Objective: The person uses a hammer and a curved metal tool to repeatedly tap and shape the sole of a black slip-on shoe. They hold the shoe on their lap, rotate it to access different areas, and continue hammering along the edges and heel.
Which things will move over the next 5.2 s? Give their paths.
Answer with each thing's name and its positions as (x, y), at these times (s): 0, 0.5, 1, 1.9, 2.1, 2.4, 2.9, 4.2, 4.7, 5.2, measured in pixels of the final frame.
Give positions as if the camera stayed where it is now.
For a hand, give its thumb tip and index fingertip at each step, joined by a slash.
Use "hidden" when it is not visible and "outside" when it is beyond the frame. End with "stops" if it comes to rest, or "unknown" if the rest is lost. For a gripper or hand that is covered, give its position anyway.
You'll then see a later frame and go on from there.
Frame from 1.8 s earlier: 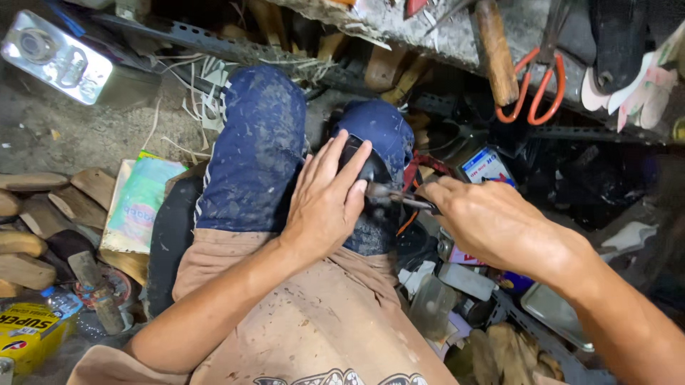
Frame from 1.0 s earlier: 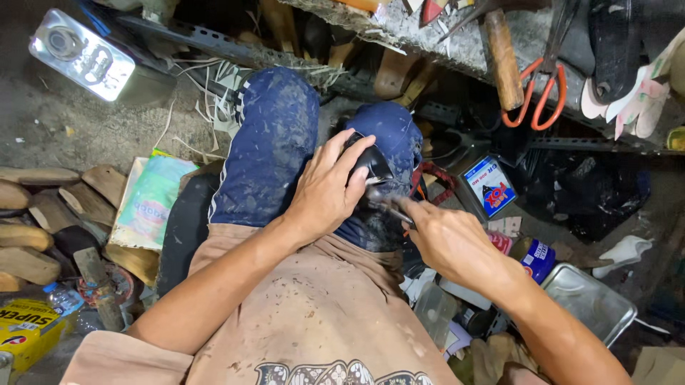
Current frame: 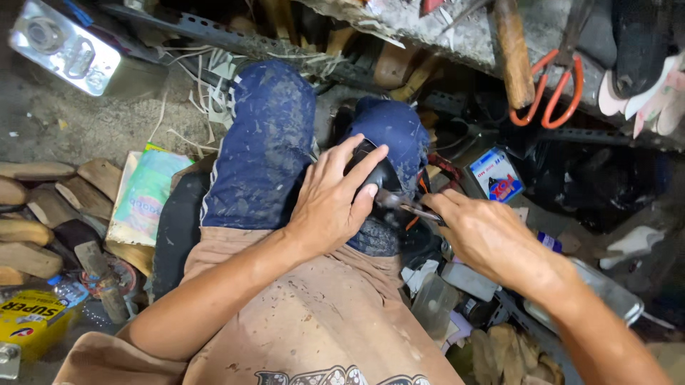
black slip-on shoe on a wooden last: (380, 178) (377, 179) (373, 175) (374, 175) (370, 172) (376, 176) (374, 180) (364, 177) (361, 179) (339, 165)
metal pincers: (417, 212) (402, 226) (406, 214) (410, 214) (401, 213) (399, 226) (408, 227) (333, 278) stops
wooden-handled hammer: (511, 38) (511, 38) (511, 38) (511, 38) (511, 38) (511, 38) (511, 38) (472, 182) (449, 176) (421, 200)
left hand: (370, 189)/(385, 150) (367, 193)/(380, 153) (365, 185)/(380, 149) (365, 184)/(378, 147) (365, 183)/(377, 146) (372, 188)/(381, 150) (372, 192)/(382, 152) (378, 190)/(339, 124) (377, 187)/(336, 119) (354, 173)/(328, 105)
right hand: (445, 231)/(429, 210) (419, 248)/(410, 224) (416, 223)/(407, 210) (412, 224)/(402, 218) (401, 228)/(397, 212) (398, 239)/(403, 229) (397, 238)/(410, 256) (447, 189)/(449, 209) (416, 179)/(426, 206) (393, 206)/(403, 220)

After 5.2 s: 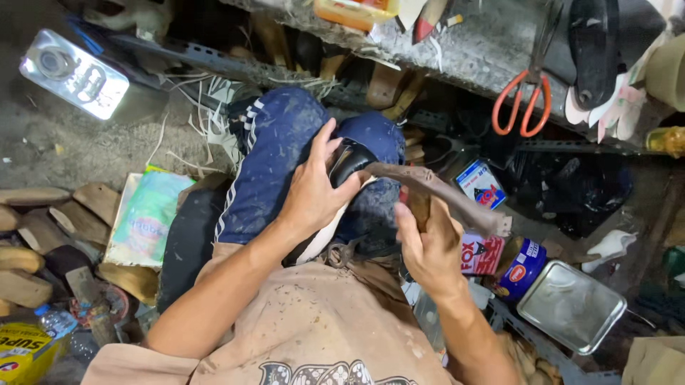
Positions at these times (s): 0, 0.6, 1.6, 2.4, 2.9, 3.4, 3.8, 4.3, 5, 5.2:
black slip-on shoe on a wooden last: (345, 171) (346, 170) (347, 168) (346, 179) (356, 175) (341, 183) (337, 186) (341, 183) (362, 171) (365, 171)
wooden-handled hammer: (423, 198) (416, 204) (413, 203) (467, 241) (459, 215) (402, 211) (418, 207) (442, 200) (460, 221) (435, 220)
left hand: (359, 177)/(333, 118) (363, 177)/(325, 120) (361, 179)/(334, 121) (360, 195)/(338, 153) (355, 202)/(341, 155) (352, 205)/(324, 158) (352, 203)/(322, 161) (347, 208)/(326, 160) (358, 196)/(353, 140) (359, 195)/(356, 137)
right hand: (398, 204)/(408, 217) (389, 199)/(402, 201) (384, 214)/(398, 228) (443, 227)/(435, 219) (390, 193)/(392, 183) (393, 203)/(399, 200) (374, 194)/(368, 181) (422, 182)/(424, 193) (445, 223)/(433, 228) (433, 219)/(423, 221)

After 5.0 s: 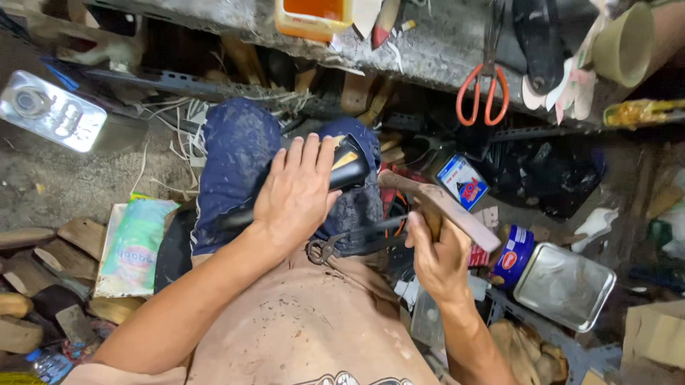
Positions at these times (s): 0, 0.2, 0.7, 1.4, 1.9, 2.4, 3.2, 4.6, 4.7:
black slip-on shoe on a wooden last: (338, 171) (341, 171) (344, 176) (343, 180) (354, 171) (354, 173) (314, 196) (299, 205) (300, 206)
wooden-handled hammer: (432, 205) (407, 208) (436, 200) (430, 200) (463, 191) (438, 160) (436, 168) (440, 51) (440, 51)
left hand: (338, 196)/(326, 143) (338, 195)/(328, 140) (336, 199)/(333, 142) (340, 204)/(331, 138) (374, 184)/(346, 128) (374, 184)/(342, 116) (349, 160)/(343, 116) (321, 136)/(322, 141) (322, 137)/(322, 141)
right hand: (420, 210)/(410, 217) (407, 207)/(399, 210) (424, 218)/(399, 204) (409, 204)/(405, 222) (444, 193)/(434, 218) (412, 169)/(408, 149) (412, 161)/(409, 184) (362, 217)/(383, 215) (363, 246)/(375, 236)

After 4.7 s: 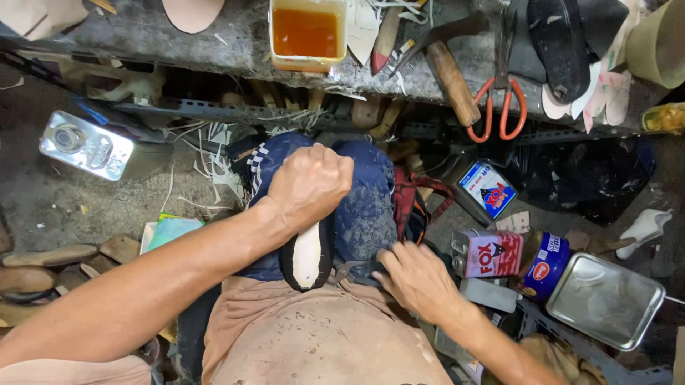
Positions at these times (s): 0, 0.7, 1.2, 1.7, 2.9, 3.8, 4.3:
black slip-on shoe on a wooden last: (308, 237) (337, 286) (316, 302) (259, 222) (252, 235) stops
metal pincers: (370, 278) (397, 298) (378, 286) (299, 298) (277, 300) (283, 282) (275, 292)
left hand: (328, 168)/(329, 172) (330, 299)/(337, 263) (331, 319)/(289, 280) (205, 177)/(215, 151) (189, 190)/(226, 180) (217, 179)/(241, 177) (215, 184)/(237, 183)
right hand: (374, 272)/(386, 263) (384, 291)/(381, 317) (373, 278)/(375, 306) (312, 297)/(299, 270) (304, 310)/(293, 300) (311, 294)/(302, 263) (300, 308)/(308, 324)

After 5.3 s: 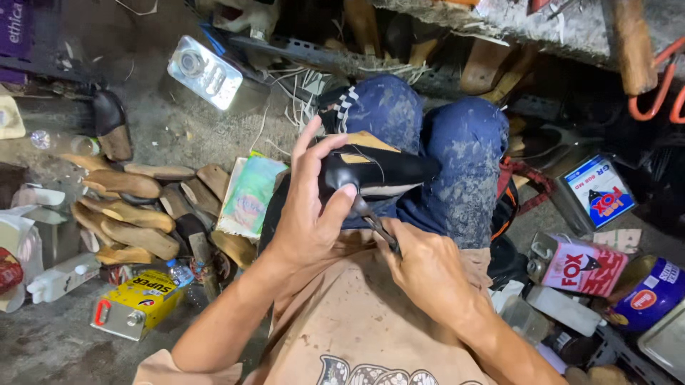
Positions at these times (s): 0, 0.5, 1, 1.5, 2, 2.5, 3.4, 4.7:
black slip-on shoe on a wooden last: (372, 169) (387, 173) (398, 169) (408, 177) (404, 177) (402, 178) (390, 180) (439, 158)
metal pincers: (380, 226) (383, 233) (386, 212) (400, 223) (395, 226) (389, 225) (423, 245) (454, 282)
wooden-handled hammer: (634, 37) (634, 37) (634, 37) (634, 37) (634, 37) (634, 37) (634, 37) (517, 201)
left hand: (349, 187)/(344, 140) (340, 178)/(353, 140) (347, 180)/(360, 148) (366, 201)/(377, 166) (370, 202)/(381, 165) (359, 194)/(366, 166) (348, 190)/(344, 158) (409, 172)/(403, 125)
right hand: (378, 242)/(381, 229) (389, 250)/(382, 239) (394, 219)/(381, 231) (425, 243)/(406, 228) (424, 250)/(414, 223) (402, 241)/(400, 224) (442, 268)/(444, 249) (486, 194)/(460, 222)

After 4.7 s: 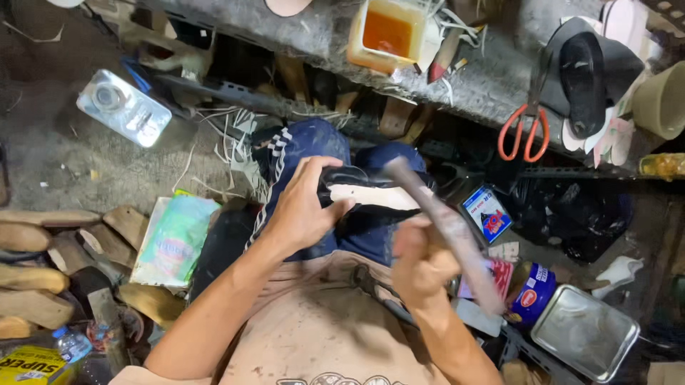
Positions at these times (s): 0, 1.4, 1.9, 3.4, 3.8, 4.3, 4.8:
black slip-on shoe on a wooden last: (372, 191) (375, 193) (348, 184) (340, 234) (359, 199) (350, 188) (366, 195)
metal pincers: (391, 301) (391, 301) (391, 301) (391, 301) (391, 301) (384, 292) (373, 251)
wooden-handled hammer: (437, 225) (392, 230) (381, 212) (470, 194) (492, 77) (497, 98) (497, 98)
left hand: (349, 204)/(340, 164) (343, 212)/(335, 173) (331, 209)/(332, 176) (331, 186)/(336, 157) (378, 185)/(364, 137) (355, 189)/(359, 147) (336, 187)/(344, 151)
right hand: (414, 220)/(395, 246) (381, 230)/(384, 213) (366, 214)/(369, 219) (457, 193)/(443, 228) (484, 88)/(497, 66) (394, 299)/(395, 295) (371, 264)/(369, 278)

